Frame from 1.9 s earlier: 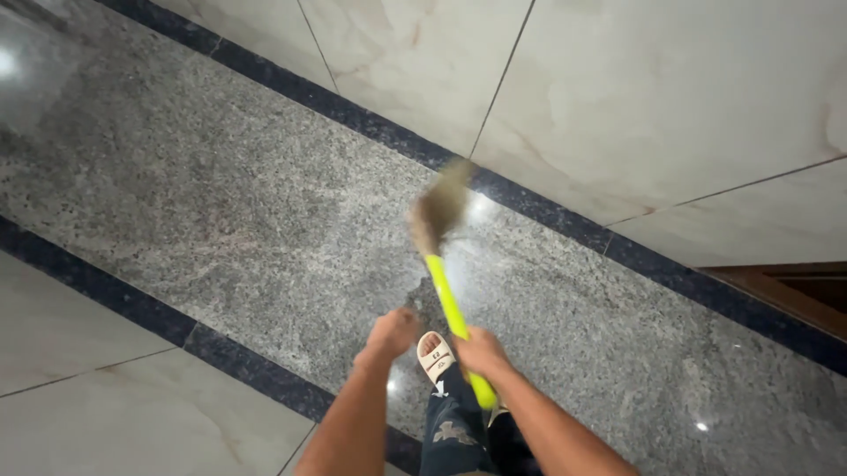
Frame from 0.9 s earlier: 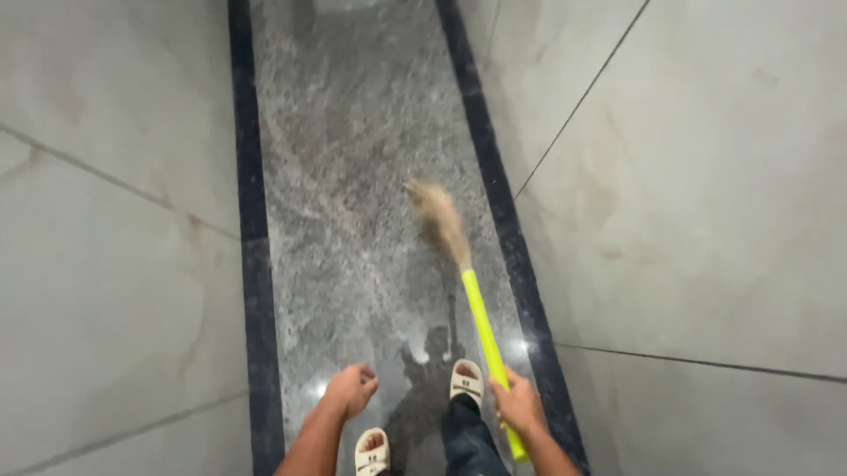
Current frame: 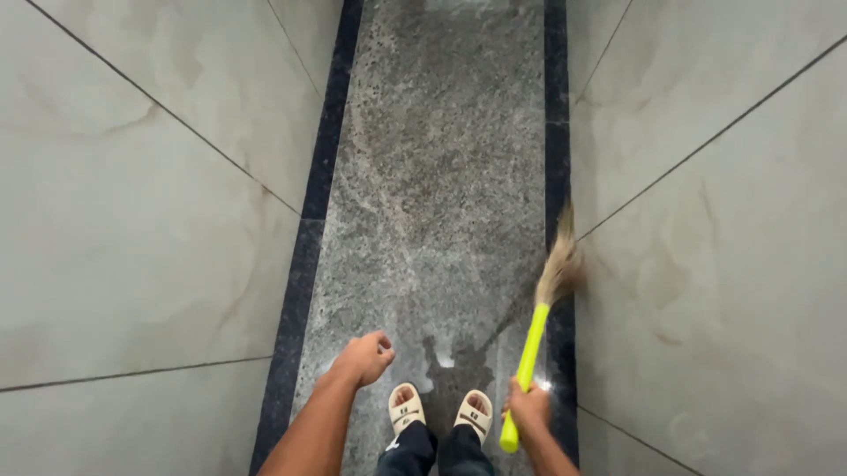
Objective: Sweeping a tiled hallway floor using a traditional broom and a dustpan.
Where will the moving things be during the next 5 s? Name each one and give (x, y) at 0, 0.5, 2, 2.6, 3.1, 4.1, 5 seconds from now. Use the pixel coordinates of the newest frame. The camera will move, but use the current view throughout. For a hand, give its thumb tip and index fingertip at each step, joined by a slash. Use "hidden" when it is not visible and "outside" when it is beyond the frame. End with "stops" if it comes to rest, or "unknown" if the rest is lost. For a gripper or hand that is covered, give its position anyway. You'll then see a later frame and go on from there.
grass broom with neon green handle: (539, 317) (509, 306) (439, 388) (468, 182) (374, 394) (371, 219) (393, 51)
left hand: (392, 353)/(386, 345) (391, 309)/(387, 303) (330, 318)/(325, 316) (386, 306)/(378, 308) (346, 332)/(339, 334) (287, 292)/(284, 292) (338, 178)/(331, 182)
right hand: (512, 376)/(512, 386) (490, 404)/(494, 400) (526, 369)/(521, 363) (545, 224)/(545, 211) (451, 366)/(441, 357) (456, 248)/(456, 225) (447, 88)/(453, 81)

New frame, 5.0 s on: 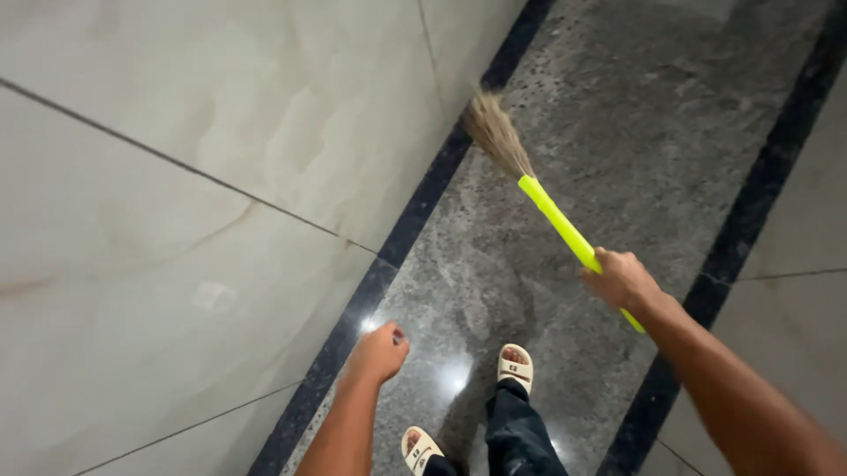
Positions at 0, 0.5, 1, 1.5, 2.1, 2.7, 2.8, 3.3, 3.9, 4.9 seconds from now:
grass broom with neon green handle: (537, 196) (512, 393) (624, 239) (556, 337) (681, 230) (580, 325) (595, 329) (697, 153) (649, 314) (654, 265)
left hand: (407, 346)/(398, 338) (461, 312)/(452, 305) (431, 330)/(422, 323) (472, 303)/(463, 295) (467, 260)/(458, 254) (504, 190)/(499, 185) (497, 183)/(492, 179) (471, 165)/(467, 162) (556, 161)/(553, 157) (706, 57)/(697, 66)
right hand: (583, 280)/(596, 266) (616, 439)/(604, 412) (673, 319)/(685, 312) (672, 422)/(662, 390) (722, 319)/(740, 318) (674, 437)/(678, 404) (682, 428)/(685, 404) (687, 256)/(706, 260) (736, 399)/(742, 386) (582, 281)/(573, 286)

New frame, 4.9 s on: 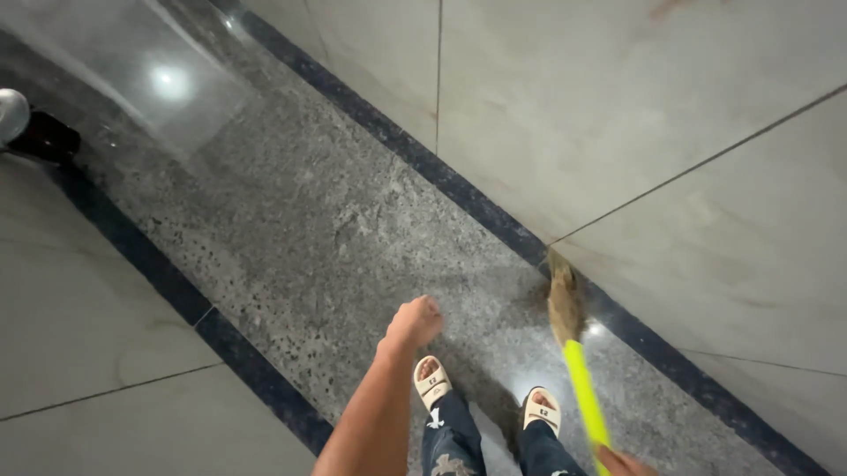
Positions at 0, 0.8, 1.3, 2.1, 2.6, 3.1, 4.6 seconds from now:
grass broom with neon green handle: (576, 358) (481, 263) (450, 180) (417, 166) (359, 236) (370, 186) (421, 421)
left hand: (436, 319)/(435, 318) (396, 307)/(393, 305) (393, 286)/(386, 288) (388, 322)/(381, 325) (348, 340)/(341, 341) (334, 362)/(330, 364) (299, 426)/(295, 432)
right hand: (597, 449)/(594, 450) (493, 329)/(499, 339) (483, 242)/(491, 251) (465, 221)/(470, 228) (379, 274)/(388, 287) (411, 254)/(417, 265) (436, 335)/(435, 331)

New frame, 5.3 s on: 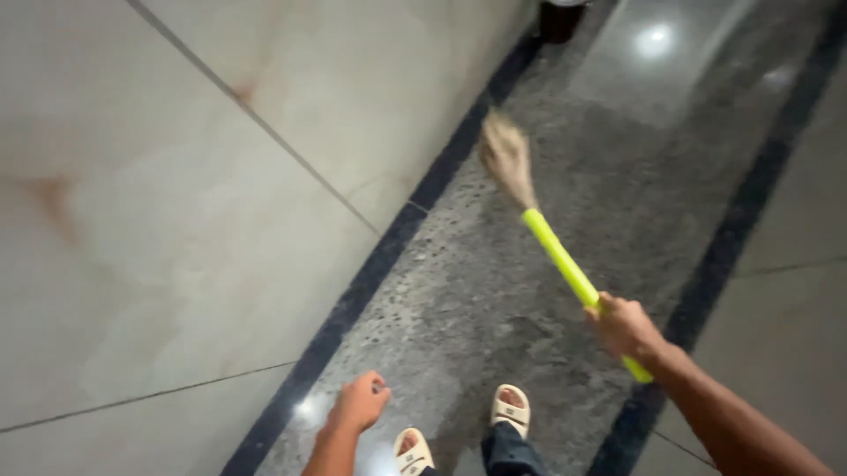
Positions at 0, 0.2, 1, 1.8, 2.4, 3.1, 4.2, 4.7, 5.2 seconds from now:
grass broom with neon green handle: (540, 227) (513, 308) (616, 263) (584, 400) (619, 244) (617, 195) (727, 210) (745, 295) (733, 172)
left hand: (387, 390)/(379, 383) (413, 373)/(405, 367) (419, 365)/(410, 357) (459, 299)/(450, 291) (515, 219)/(507, 211) (511, 164)/(505, 160) (580, 186)/(569, 182) (587, 151)/(576, 147) (565, 160)/(554, 156)
right hand: (586, 314)/(596, 314) (609, 405)/(600, 392) (663, 340)/(675, 337) (691, 463)/(687, 452) (680, 366)/(694, 343) (650, 291)/(670, 285) (823, 325)/(827, 306) outside (831, 275)/(832, 265)

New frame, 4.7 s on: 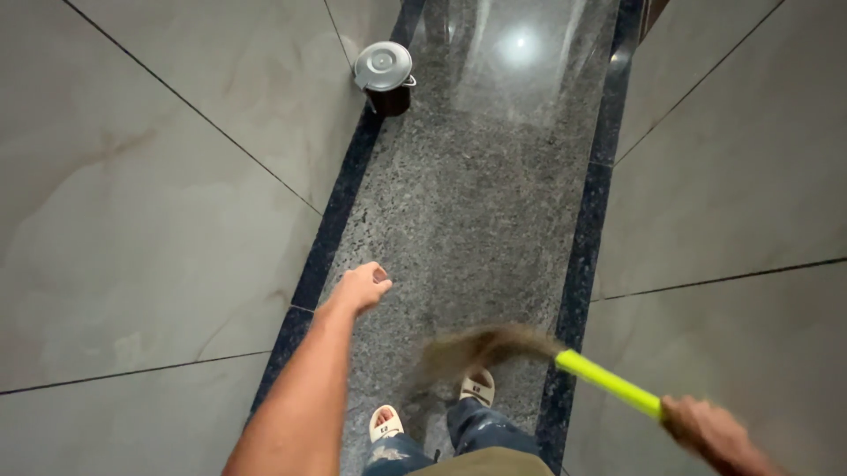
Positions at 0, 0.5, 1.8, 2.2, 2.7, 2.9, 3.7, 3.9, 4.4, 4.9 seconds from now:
grass broom with neon green handle: (573, 362) (522, 268) (368, 247) (430, 181) (425, 154) (426, 145) (469, 163) (430, 199) (544, 135) (507, 165)
left hand: (389, 287)/(383, 280) (380, 290)/(374, 284) (310, 229)/(307, 226) (302, 198)/(296, 197) (342, 149)/(336, 148) (321, 150)/(316, 150) (314, 133)/(311, 133) (335, 126)/(332, 127) (361, 116)/(355, 117) (419, 91)/(413, 93)
right hand: (659, 422)/(661, 405) (606, 360)/(610, 344) (436, 277)/(439, 264) (481, 228)/(488, 227) (445, 197)/(455, 203) (460, 205)/(466, 208) (510, 240)/(514, 227) (504, 255)/(503, 239) (574, 178)/(586, 174) (588, 217)/(584, 203)

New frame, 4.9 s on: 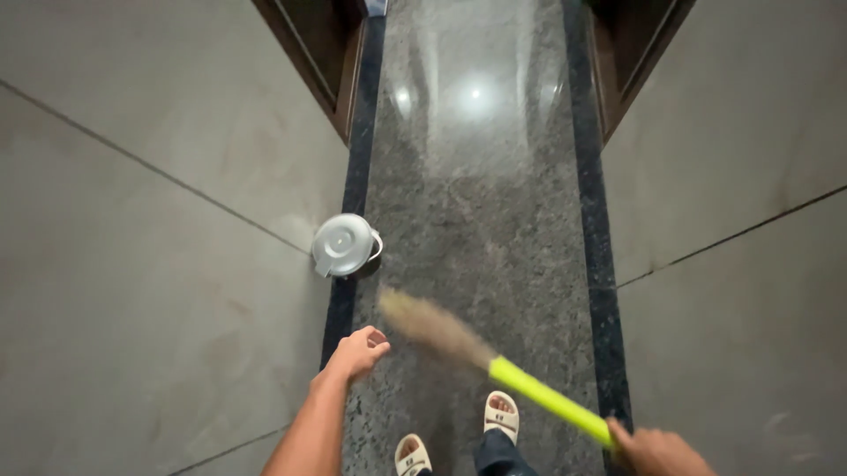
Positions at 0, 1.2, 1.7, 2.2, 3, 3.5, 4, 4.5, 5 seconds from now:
grass broom with neon green handle: (507, 373) (529, 389) (532, 285) outside (485, 272) outside (521, 405) (571, 307) (556, 206)
left hand: (385, 348)/(378, 342) (419, 258)/(419, 252) (395, 273)/(396, 271) (420, 325)/(420, 323) (423, 226)/(423, 228) (472, 305)/(474, 303) (460, 290)/(459, 288) (471, 235)/(470, 235) (452, 153)/(449, 156)
right hand: (623, 448)/(611, 420) outside/(616, 445) (528, 391)/(549, 391) outside (422, 337)/(435, 349) outside (463, 430)/(457, 437) (509, 357)/(524, 369) (516, 265)/(529, 274)

